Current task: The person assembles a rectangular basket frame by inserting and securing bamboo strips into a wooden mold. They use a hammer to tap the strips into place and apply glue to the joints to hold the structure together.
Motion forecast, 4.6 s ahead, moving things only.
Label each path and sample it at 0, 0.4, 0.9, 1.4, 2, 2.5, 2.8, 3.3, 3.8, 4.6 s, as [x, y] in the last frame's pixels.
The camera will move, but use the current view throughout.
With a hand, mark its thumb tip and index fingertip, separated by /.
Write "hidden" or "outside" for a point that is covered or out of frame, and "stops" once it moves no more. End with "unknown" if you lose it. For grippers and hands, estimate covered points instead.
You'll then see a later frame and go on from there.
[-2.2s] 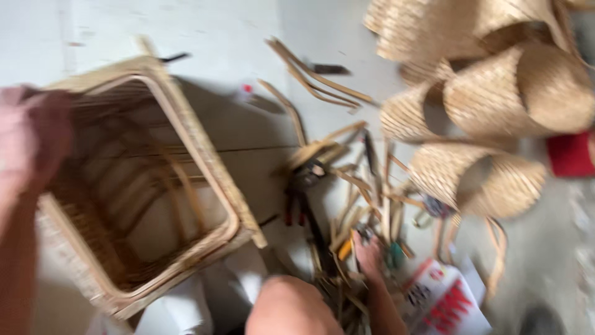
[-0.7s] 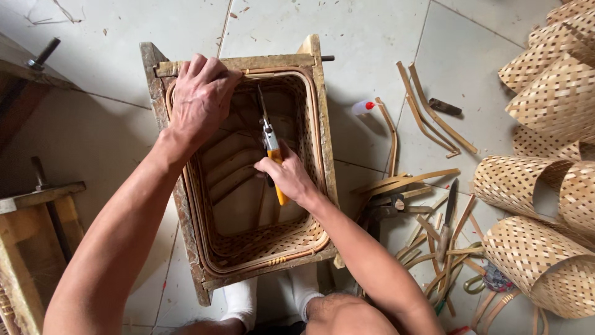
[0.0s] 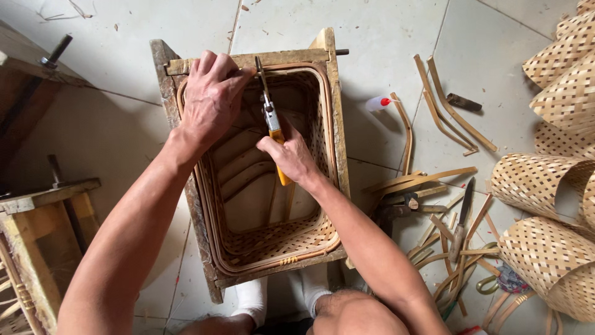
pruning shears with orange handle: [271, 119] [273, 118] [271, 122] [422, 197] [406, 167] stops
left hand: [245, 79]/[252, 70] [244, 82]/[250, 73] [243, 84]/[248, 74] [238, 89]/[265, 75] [250, 97]/[244, 81] [254, 101]/[256, 84] [253, 101]/[255, 88] [253, 99]/[254, 91] [254, 95]/[257, 92] [252, 90]/[247, 92]
right hand: [261, 143]/[268, 136] [261, 145]/[264, 119] [263, 148]/[265, 137] [404, 202]/[434, 193] [257, 79]/[266, 94] [263, 83]/[264, 84] [265, 81]/[268, 86] [265, 81]/[269, 88] [311, 123]/[344, 95] [337, 238]/[338, 229]

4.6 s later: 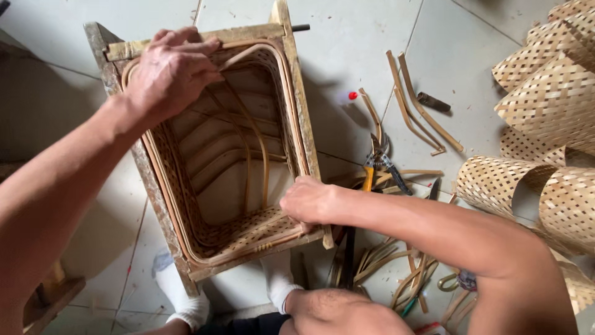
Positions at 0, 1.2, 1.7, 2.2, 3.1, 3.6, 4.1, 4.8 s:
wooden mold with woven basket: [216, 149] [222, 157] [227, 158] [226, 152] [216, 166] [222, 158] [218, 156] [213, 160]
hammer with dark handle: [349, 251] [354, 227] [316, 280] [305, 258] [327, 223] [236, 246] [231, 250] [324, 195]
right hand: [307, 229]/[308, 220] [348, 228]/[358, 218] [333, 281]/[328, 263] [317, 272]/[312, 255] [317, 227]/[332, 219] [252, 249]/[245, 233] [243, 250]/[240, 247] [331, 194]/[340, 207]

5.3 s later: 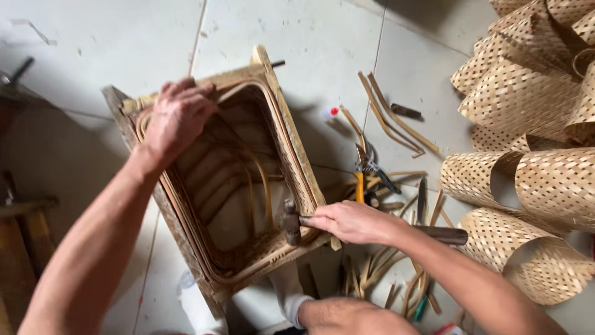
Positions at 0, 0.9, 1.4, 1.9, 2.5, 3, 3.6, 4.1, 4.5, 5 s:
wooden mold with woven basket: [225, 181] [230, 179] [235, 187] [234, 189] [215, 181] [218, 181] [223, 183] [223, 184] [226, 180] [224, 176]
hammer with dark handle: [311, 221] [274, 69] [155, 97] [334, 124] [365, 252] stops
left hand: [210, 105]/[211, 104] [212, 108]/[213, 105] [205, 110]/[208, 99] [210, 117]/[214, 112] [201, 113]/[198, 107] [201, 115]/[199, 110] [197, 121]/[199, 113] [197, 116]/[198, 111] [199, 117]/[195, 111] [194, 113]/[191, 110]
right hand: [312, 216]/[324, 226] [283, 81]/[282, 89] [181, 111]/[172, 94] [334, 155]/[328, 149] [361, 253]/[371, 245] [243, 109]/[232, 119] [255, 85]/[248, 97] [205, 156]/[204, 152] [163, 207]/[155, 193] [169, 202]/[174, 196]

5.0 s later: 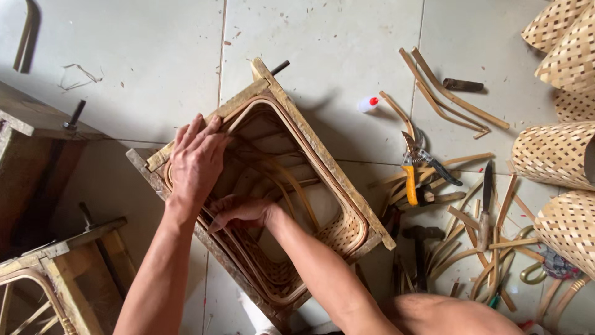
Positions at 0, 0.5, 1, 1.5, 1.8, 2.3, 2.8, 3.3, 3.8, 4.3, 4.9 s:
wooden mold with woven basket: [263, 195] [265, 207] [270, 205] [264, 198] [257, 194] [262, 201] [258, 204] [252, 209] [246, 215] [256, 218] [262, 205]
long curved bamboo strip: [432, 95] [432, 95] [432, 95] [432, 95] [432, 95] [454, 115] [438, 105] [468, 116] [321, 185] [314, 191] [313, 194]
short bent bamboo strip: [443, 116] [443, 116] [443, 116] [443, 116] [443, 116] [443, 116] [463, 133] [448, 130] stops
left hand: [226, 137]/[223, 134] [227, 143]/[213, 126] [232, 143]/[225, 123] [226, 131]/[221, 117] [228, 129]/[225, 119] [225, 143]/[218, 126] [224, 145]/[221, 130] [218, 139]/[214, 130] [216, 143]/[212, 132] [215, 144]/[212, 124] [212, 145]/[229, 119]
right hand: [214, 225]/[218, 217] [253, 195]/[248, 188] [323, 161]/[305, 151] [317, 160]/[301, 151] [328, 152]/[309, 150] [428, 91]/[438, 81] [419, 93]/[426, 87] [459, 14]/outside [276, 129]/[270, 103] [258, 143]/[248, 124] [242, 149]/[238, 135]

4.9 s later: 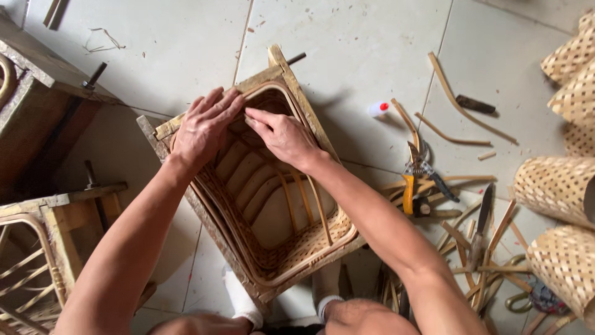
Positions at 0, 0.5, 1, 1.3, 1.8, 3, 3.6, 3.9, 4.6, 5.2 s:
wooden mold with woven basket: [260, 181] [278, 198] [251, 171] [270, 185] [283, 188] [260, 177] [263, 183] [266, 186] [277, 184] [274, 182]
hammer with dark handle: [414, 267] [414, 267] [426, 274] [441, 273] [306, 221] [152, 175] [176, 111] [160, 128] [164, 266] [177, 291]
long curved bamboo strip: [307, 172] [252, 162] stops
left hand: [224, 120]/[242, 97] [223, 148]/[195, 151] [182, 215]/[161, 216] [197, 208]/[169, 203] [202, 205]/[173, 204] [185, 187]/[140, 167] [184, 172]/[163, 172] [186, 175]/[164, 172] [193, 173]/[170, 167] [199, 187]/[164, 169]
right hand: [249, 125]/[248, 114] [353, 281]/[349, 261] [415, 280]/[429, 274] [436, 280]/[447, 271] [322, 209]/[298, 233] [167, 176]/[174, 169] [191, 120]/[206, 133] [175, 135]/[189, 136] [174, 276]/[178, 258] [184, 304]/[185, 280]

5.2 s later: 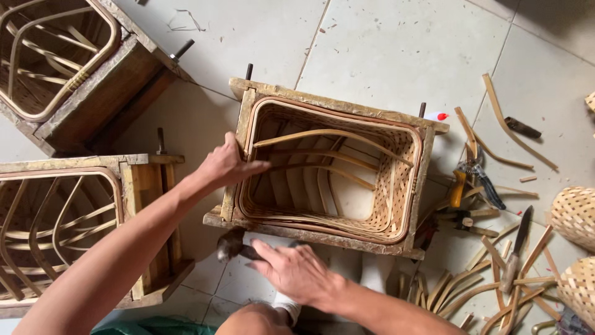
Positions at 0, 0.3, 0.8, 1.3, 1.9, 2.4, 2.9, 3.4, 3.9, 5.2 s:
wooden mold with woven basket: [330, 169] [336, 165] [336, 173] [319, 173] [292, 176] [295, 180] [293, 172] [296, 178] stops
hammer with dark handle: [247, 250] [250, 231] [248, 234] [414, 266] [435, 201] [444, 150] [445, 259] [427, 275] [420, 275] [434, 317]
red-handled pincers: [442, 242] [442, 242] [442, 242] [442, 242] [442, 242] [442, 242] [442, 242] [442, 242] [442, 242] [434, 255]
left hand: [263, 165]/[233, 147] [253, 164]/[232, 145] [263, 177]/[240, 169] [319, 259]/[324, 215] [328, 255]/[332, 223] [328, 257]/[331, 229] [332, 251]/[334, 222] [336, 249]/[333, 226] [336, 255]/[336, 224] [380, 131]/[373, 111]
right hand: [253, 262]/[253, 242] [255, 253]/[255, 226] [253, 245]/[255, 230] [422, 278]/[419, 256] [436, 211]/[430, 204] [441, 163]/[432, 172] [443, 280]/[439, 262] [428, 287]/[429, 268] [422, 290]/[419, 280] [431, 260]/[432, 262]

